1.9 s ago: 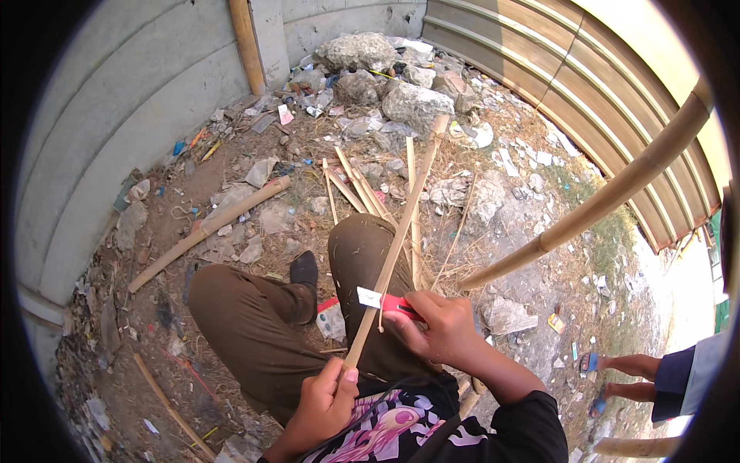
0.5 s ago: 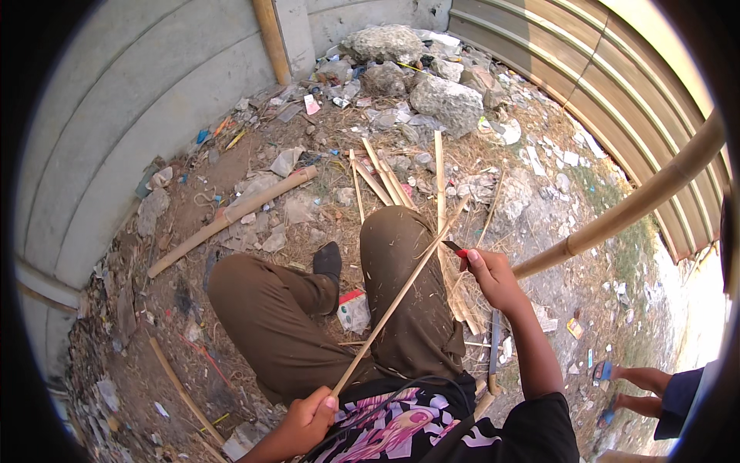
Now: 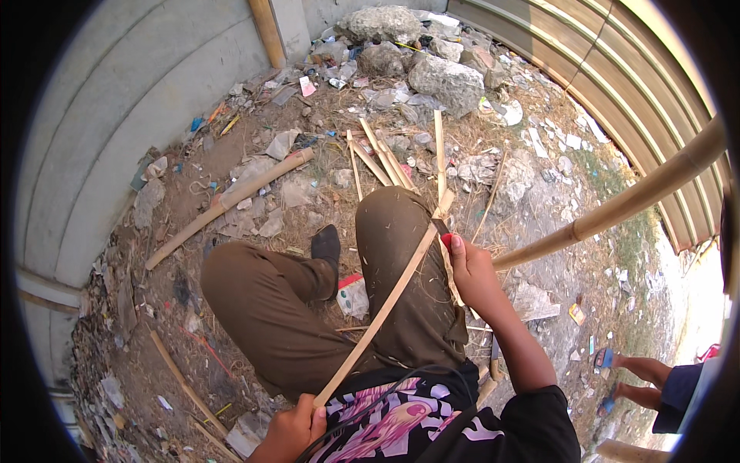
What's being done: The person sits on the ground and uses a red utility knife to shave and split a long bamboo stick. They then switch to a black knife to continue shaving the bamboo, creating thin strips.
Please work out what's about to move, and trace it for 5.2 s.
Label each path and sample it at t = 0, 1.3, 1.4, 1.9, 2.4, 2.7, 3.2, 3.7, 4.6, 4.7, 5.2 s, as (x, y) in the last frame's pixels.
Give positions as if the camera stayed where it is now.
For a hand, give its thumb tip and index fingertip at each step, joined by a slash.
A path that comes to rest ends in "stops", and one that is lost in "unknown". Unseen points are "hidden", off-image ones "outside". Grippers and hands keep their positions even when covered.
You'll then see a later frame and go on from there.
long shaved bamboo strip: (387, 303) (386, 288) (386, 289) (389, 285) (394, 218) (439, 225) (438, 214) (431, 248) (399, 286) (398, 287) (395, 281)
red utility knife: (446, 238) (434, 252) (441, 240) (425, 268) (438, 264) (402, 322) (409, 327) (456, 229) (447, 231) (435, 250) (446, 229)
left hand: (322, 410)/(312, 406) (331, 397)/(325, 406) (331, 397)/(325, 406) (335, 396)/(326, 404) (342, 359)/(349, 356) (370, 345)/(377, 346) (377, 355)/(385, 356) (366, 374)/(374, 378) (332, 396)/(332, 413) stops
right hand: (457, 237)/(446, 246) (448, 244)/(438, 264) (450, 238)/(436, 253) (432, 261)/(431, 277) (432, 278)/(439, 273) (398, 337)/(409, 325) (407, 338)/(424, 326) (451, 251)/(465, 251) (441, 244)/(455, 249) (432, 259)/(447, 263) (436, 248)/(456, 250)

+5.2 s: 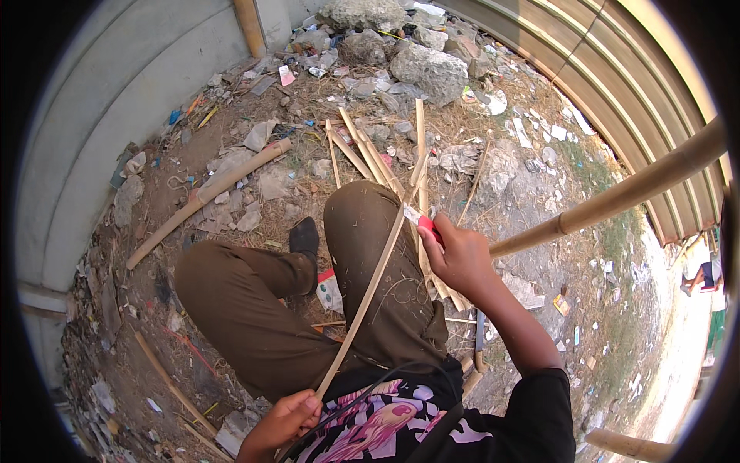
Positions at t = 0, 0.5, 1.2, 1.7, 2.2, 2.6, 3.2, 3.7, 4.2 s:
long shaved bamboo strip: (375, 278) (387, 226) (418, 200) (409, 177) (426, 215) (404, 179) (428, 153) (397, 151) (373, 152)
red utility knife: (427, 225) (376, 311) (428, 222) (372, 336) (471, 137) (435, 194) (388, 329) (367, 327) (358, 314)
left hand: (315, 399)/(316, 416) (325, 367)/(326, 386) (356, 355)/(357, 371) (348, 351)/(353, 366) (356, 365)/(356, 380) (337, 354)/(346, 362) (347, 334)/(357, 363) (340, 330)/(348, 352) (329, 318)/(342, 340)
right hand: (416, 244)/(437, 245) (378, 311)/(401, 302) (418, 244)/(444, 248) (373, 327)/(406, 317) (435, 182)/(462, 191) (422, 228)/(441, 227) (376, 337)/(389, 317) (366, 337)/(389, 318) (353, 331)/(374, 311)

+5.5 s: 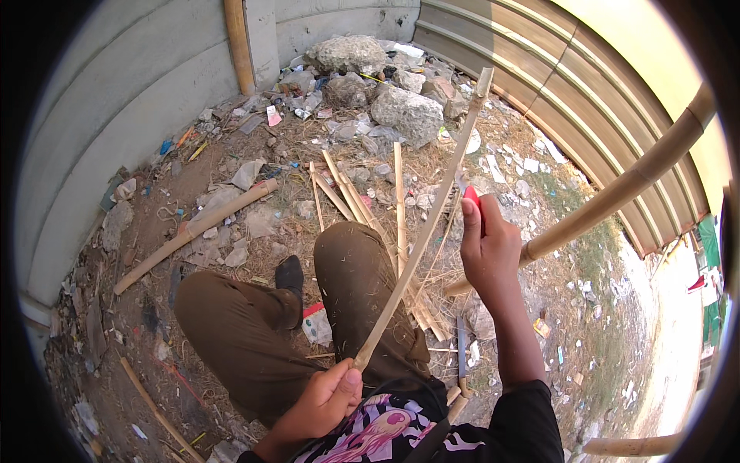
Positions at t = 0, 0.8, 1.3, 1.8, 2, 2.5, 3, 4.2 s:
long shaved bamboo strip: (425, 231) (392, 238) (382, 247) (370, 261) (376, 273) (377, 271) (375, 238) (357, 224)
red utility knife: (471, 197) (425, 203) (410, 210) (416, 209) (422, 199) (422, 198) (362, 320) (351, 320)
left hand: (357, 374)/(356, 393) (343, 376)/(340, 397) (336, 381)/(333, 401) (325, 391)/(324, 408) (325, 393)/(323, 410) (329, 391)/(331, 407) (334, 364)/(343, 357) (332, 347)/(338, 349)
right hand: (463, 208)/(474, 222) (419, 211)/(439, 213) (404, 218)/(426, 220) (418, 215)/(432, 217) (416, 211)/(429, 213) (423, 205)/(428, 218) (362, 333)/(380, 328) (346, 332)/(373, 324)

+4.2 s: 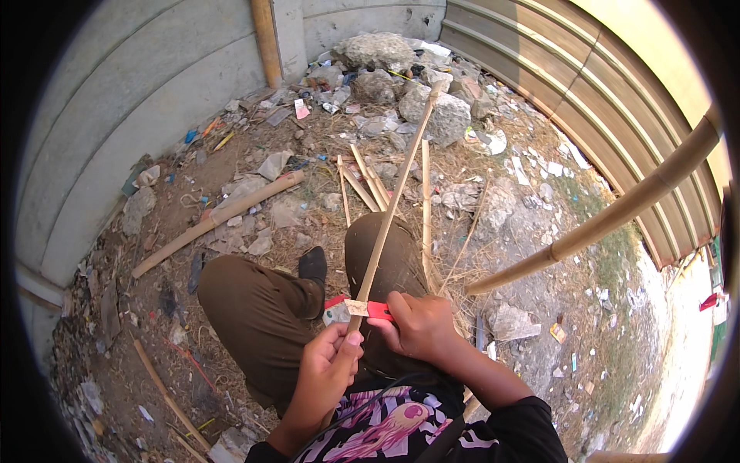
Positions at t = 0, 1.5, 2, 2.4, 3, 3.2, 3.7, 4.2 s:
long shaved bamboo strip: (390, 214) (387, 236) (392, 237) (410, 244) (423, 244) (424, 239) (384, 220) (314, 228)
red utility knife: (377, 310) (373, 329) (377, 328) (397, 315) (408, 318) (422, 326) (445, 372) (445, 372)
long black knife: (480, 336) (480, 336) (480, 336) (480, 336) (480, 336) (480, 336) (480, 341) (475, 360)
left hand: (358, 335)/(363, 338) (353, 364)/(354, 366) (355, 360)/(358, 362) (367, 361)/(370, 358) (377, 364)/(378, 360) (376, 359)/(373, 348) (338, 332)/(341, 324) (295, 342)/(287, 330)
right hand: (372, 322)/(400, 315) (362, 337)/(390, 332) (376, 343)/(395, 334) (406, 321)/(403, 333) (416, 314)/(411, 348) (443, 317)/(433, 336) (465, 355)/(476, 352) (467, 385)/(481, 382)

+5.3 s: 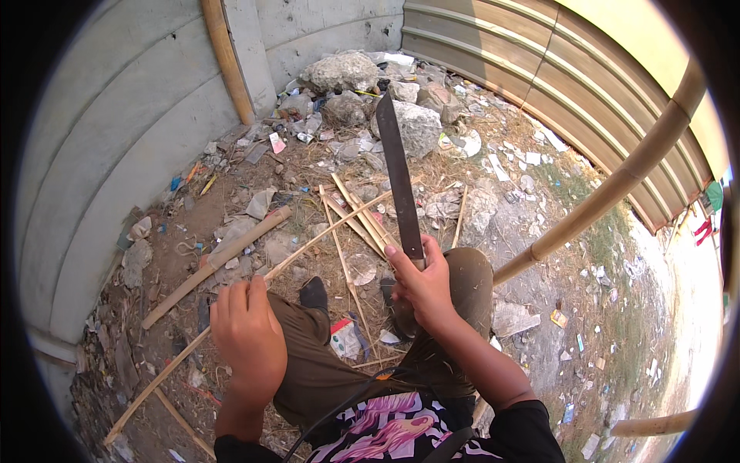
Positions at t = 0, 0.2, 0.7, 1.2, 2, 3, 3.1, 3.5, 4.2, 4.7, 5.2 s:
long shaved bamboo strip: (268, 275) (268, 310) (264, 344) (250, 350) (261, 234) (264, 213) (267, 212) (267, 213) (283, 204) (274, 205) (266, 202)
long black knife: (401, 197) (357, 223) (362, 253) (344, 277) (359, 273) (355, 292) (356, 292) (366, 255) (364, 266) (359, 281) (366, 282)
left hand: (262, 295)/(259, 281) (286, 313)/(282, 296) (350, 386)/(331, 366) (228, 386)/(247, 359) (200, 198)/(224, 233) (202, 164)/(221, 201) (205, 163)/(223, 201) (212, 162)/(224, 199) (237, 161)/(256, 196) (241, 178)/(262, 211) (251, 183)/(268, 216)
right hand: (394, 250)/(405, 248) (337, 247)/(360, 246) (339, 263)/(346, 265) (326, 290)/(330, 291) (365, 308)/(372, 314) (360, 303)/(367, 309) (360, 305)/(368, 311) (366, 286)/(370, 293) (368, 293)/(373, 303) (365, 306)/(371, 314) (367, 298)/(372, 304)

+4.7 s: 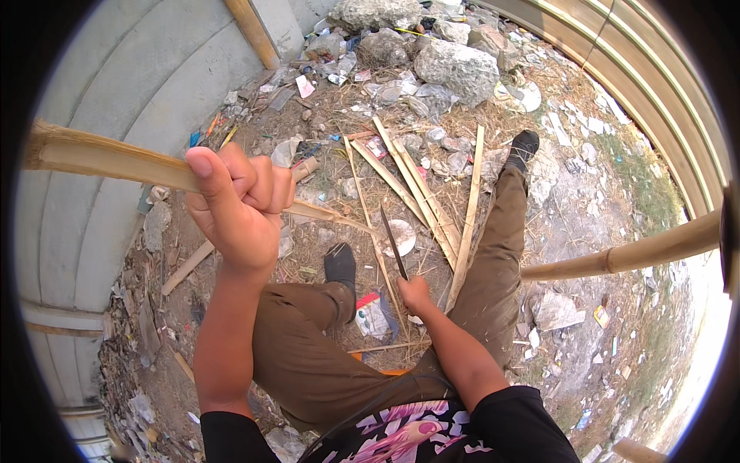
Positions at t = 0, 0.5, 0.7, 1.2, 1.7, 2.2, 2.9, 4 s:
long shaved bamboo strip: (243, 191) (229, 188) (234, 189) (227, 189) (225, 199) (226, 195) (222, 202) (231, 204)
long black knife: (394, 249) (402, 251) (399, 259) (395, 250) (403, 222) (402, 237) (397, 264) (399, 240)
left hand: (178, 160)/(231, 199) (196, 165)/(241, 205) (197, 158)/(240, 204) (191, 165)/(238, 205) (181, 177)/(236, 213) (179, 173)/(236, 210) (174, 184)/(232, 215) (180, 168)/(218, 216)
right hand: (399, 279)/(405, 288) (401, 270)/(407, 276) (402, 276)/(409, 278) (399, 272)/(405, 279) (402, 259)/(404, 262) (399, 271)/(405, 276) (402, 280)/(409, 286) (398, 272)/(403, 277)

